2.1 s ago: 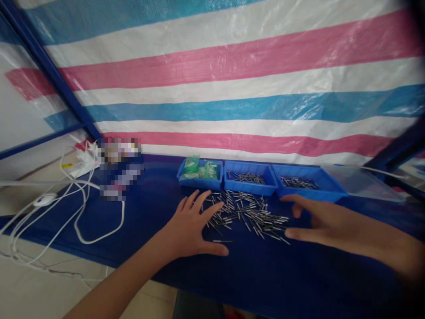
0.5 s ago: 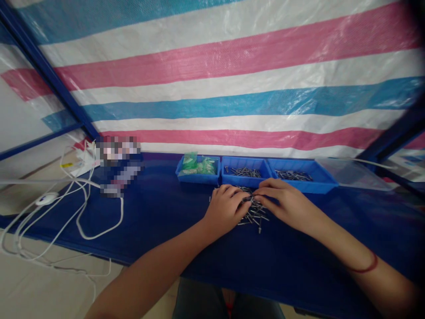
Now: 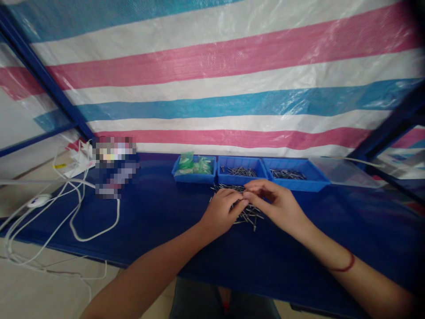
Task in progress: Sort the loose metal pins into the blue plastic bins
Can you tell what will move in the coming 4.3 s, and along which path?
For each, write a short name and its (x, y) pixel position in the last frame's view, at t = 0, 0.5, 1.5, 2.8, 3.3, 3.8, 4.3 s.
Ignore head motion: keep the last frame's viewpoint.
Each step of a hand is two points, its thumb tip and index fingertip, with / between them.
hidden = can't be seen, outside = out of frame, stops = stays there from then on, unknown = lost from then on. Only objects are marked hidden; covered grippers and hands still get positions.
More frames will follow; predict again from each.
metal pin: (244, 194) (243, 190) (261, 178) hidden hidden hidden hidden
metal pin: hidden hidden hidden (243, 194) (260, 172) hidden hidden
left hand: (248, 202)/(247, 205) (243, 196)/(244, 197) (244, 209)/(244, 209) (244, 199)/(242, 201) (249, 209)/(244, 196) (244, 208)/(242, 210) (241, 196)/(243, 198)
right hand: (246, 195)/(245, 189) (249, 192)/(246, 192) (265, 179)/(263, 181) (245, 194)/(246, 195) (266, 178)/(264, 179) (281, 171)/(283, 171) (238, 205)/(233, 203)

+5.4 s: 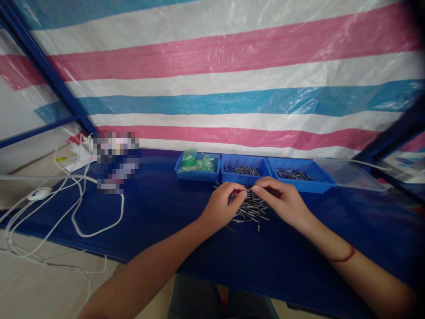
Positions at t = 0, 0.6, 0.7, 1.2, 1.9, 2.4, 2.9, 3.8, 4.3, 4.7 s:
metal pin: hidden hidden hidden (246, 195) (246, 193) (251, 190) (296, 174) hidden hidden hidden
left hand: (245, 194)/(247, 192) (253, 220)/(252, 212) (252, 216)/(250, 213) (244, 196)/(245, 195) (247, 199)/(247, 197) (248, 200)/(246, 195) (246, 209)/(246, 208) (246, 199)/(247, 198) (245, 193)/(247, 192) (246, 192)/(246, 192)
right hand: (254, 189)/(253, 192) (302, 166)/(303, 168) (294, 167)/(293, 168) (250, 199)/(247, 200) (250, 194)/(249, 196) (258, 194)/(255, 196) (298, 174)/(302, 177) (257, 197)/(249, 195) (246, 199)/(241, 197) (247, 198)/(246, 201)

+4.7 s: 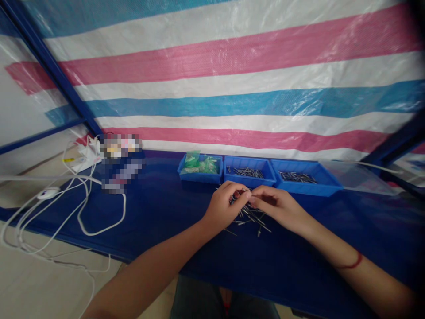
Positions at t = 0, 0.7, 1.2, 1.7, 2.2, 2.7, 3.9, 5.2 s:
metal pin: (250, 193) (252, 196) (253, 184) hidden hidden hidden hidden hidden
left hand: (249, 194)/(250, 194) (252, 202)/(253, 204) (247, 197)/(246, 183) (250, 211)/(249, 203) (248, 208)/(245, 208) (249, 206)/(245, 207) (244, 192)/(242, 183) (271, 255)/(271, 231)
right hand: (250, 201)/(249, 203) (253, 196)/(252, 195) (263, 188)/(259, 188) (304, 169)/(306, 170) (257, 206)/(256, 206) (249, 210)/(248, 213) (248, 201)/(245, 203) (304, 197)/(288, 194)

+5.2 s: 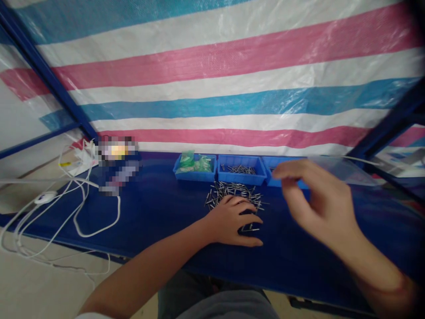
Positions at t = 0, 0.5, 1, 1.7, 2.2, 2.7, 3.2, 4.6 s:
metal pin: hidden hidden hidden (232, 178) (235, 179) (233, 180) (265, 163) hidden
left hand: (261, 244)/(262, 223) (259, 236)/(262, 222) (253, 220)/(253, 219) (231, 181)/(229, 180) (234, 183)/(238, 183) (231, 183)/(231, 177) (242, 207)/(243, 199) (239, 192)/(242, 193)

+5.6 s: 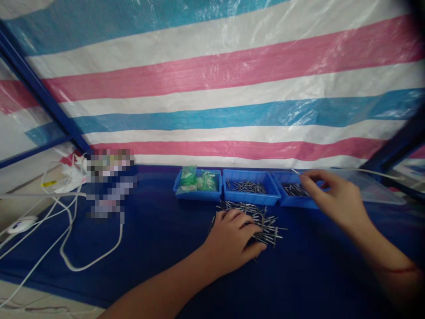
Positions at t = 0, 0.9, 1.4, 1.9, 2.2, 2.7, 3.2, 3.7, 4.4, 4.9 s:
metal pin: hidden hidden (249, 215) (281, 186) hidden hidden hidden hidden hidden hidden
left hand: (266, 248)/(263, 232) (246, 213)/(240, 196) (246, 210)/(242, 199) (258, 226)/(259, 212) (273, 263)/(264, 239) (260, 251)/(255, 247) (246, 238)/(247, 236) (245, 236)/(242, 235) (245, 220)/(248, 225) (250, 226)/(249, 223)
right hand: (299, 181)/(298, 183) (251, 224)/(245, 221) (250, 220)/(248, 223) (293, 186)/(291, 190) (311, 185)/(316, 187) (265, 208)/(264, 210) (255, 220)/(254, 225) (253, 222)/(253, 227) (248, 227)/(245, 226) (247, 225)/(245, 226)

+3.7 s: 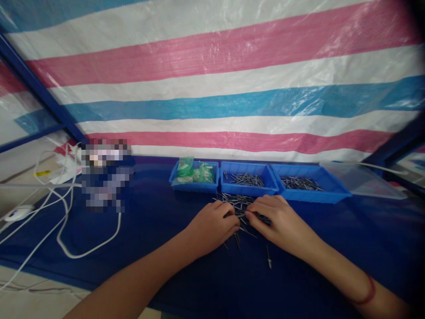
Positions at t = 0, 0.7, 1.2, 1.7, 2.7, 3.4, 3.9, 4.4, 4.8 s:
left hand: (239, 228)/(236, 227) (240, 213)/(242, 217) (245, 218)/(243, 215) (238, 209)/(239, 209) (245, 243)/(244, 228) (243, 235)/(241, 231) (241, 235)/(240, 231) (238, 217)/(240, 218) (239, 211)/(239, 208)
right hand: (248, 214)/(248, 219) (243, 220)/(239, 218) (242, 217)/(240, 218) (240, 219)/(236, 219) (307, 180)/(313, 184) (256, 205)/(254, 205) (246, 216)/(244, 221) (244, 217)/(242, 222) (243, 217)/(238, 218)

